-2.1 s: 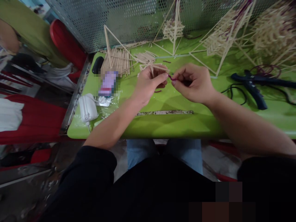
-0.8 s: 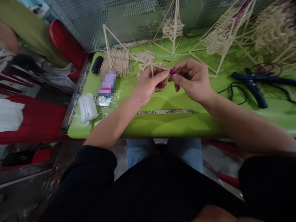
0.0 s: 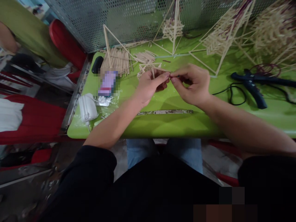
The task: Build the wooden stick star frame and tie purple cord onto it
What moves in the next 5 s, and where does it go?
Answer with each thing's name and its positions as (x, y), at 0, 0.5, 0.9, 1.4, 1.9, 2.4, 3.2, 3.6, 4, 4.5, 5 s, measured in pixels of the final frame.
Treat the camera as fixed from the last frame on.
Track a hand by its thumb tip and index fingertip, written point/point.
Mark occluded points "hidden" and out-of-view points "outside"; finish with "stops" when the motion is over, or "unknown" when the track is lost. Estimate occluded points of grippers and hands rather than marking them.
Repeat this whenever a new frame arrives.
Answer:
left hand: (173, 69)/(166, 78) (170, 74)/(167, 74) (169, 72)/(167, 74) (169, 72)/(166, 75) (169, 71)/(166, 75) (168, 74)/(168, 77) (173, 77)/(172, 77) (172, 76)/(169, 77) (170, 74)/(169, 73) (172, 77)/(172, 75) (173, 75)/(172, 75)
right hand: (169, 80)/(171, 78) (169, 76)/(173, 76) (169, 76)/(171, 78) (166, 79)/(172, 80) (169, 76)/(175, 81) (166, 79)/(173, 82) (169, 80)/(181, 85) (174, 75)/(180, 82) (171, 76)/(172, 79) (174, 74)/(179, 81) (174, 75)/(176, 81)

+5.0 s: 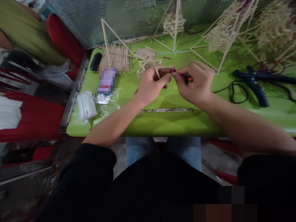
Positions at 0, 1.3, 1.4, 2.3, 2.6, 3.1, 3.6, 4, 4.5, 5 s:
small wooden stick frame: (161, 71) (155, 70) (155, 70) (157, 70) (160, 71) (160, 72) stops
short purple cord: (173, 72) (167, 77) (166, 77) (171, 74) (171, 78) (171, 75) (172, 73) (172, 73) (173, 72) (172, 75)
left hand: (173, 72)/(172, 72) (165, 66)/(166, 74) (164, 65)/(165, 73) (165, 65)/(166, 70) (168, 69)/(169, 71) (169, 71)/(170, 71) (169, 71)/(170, 72) (170, 69)/(170, 71) (170, 69)/(170, 72) (172, 72)/(171, 71)
right hand: (174, 72)/(176, 78) (170, 78)/(168, 80) (170, 79)/(168, 80) (168, 78)/(177, 79) (164, 78)/(169, 77) (166, 74)/(171, 78) (168, 73)/(177, 77) (168, 72)/(178, 76) (170, 69)/(179, 75) (166, 78)/(172, 78)

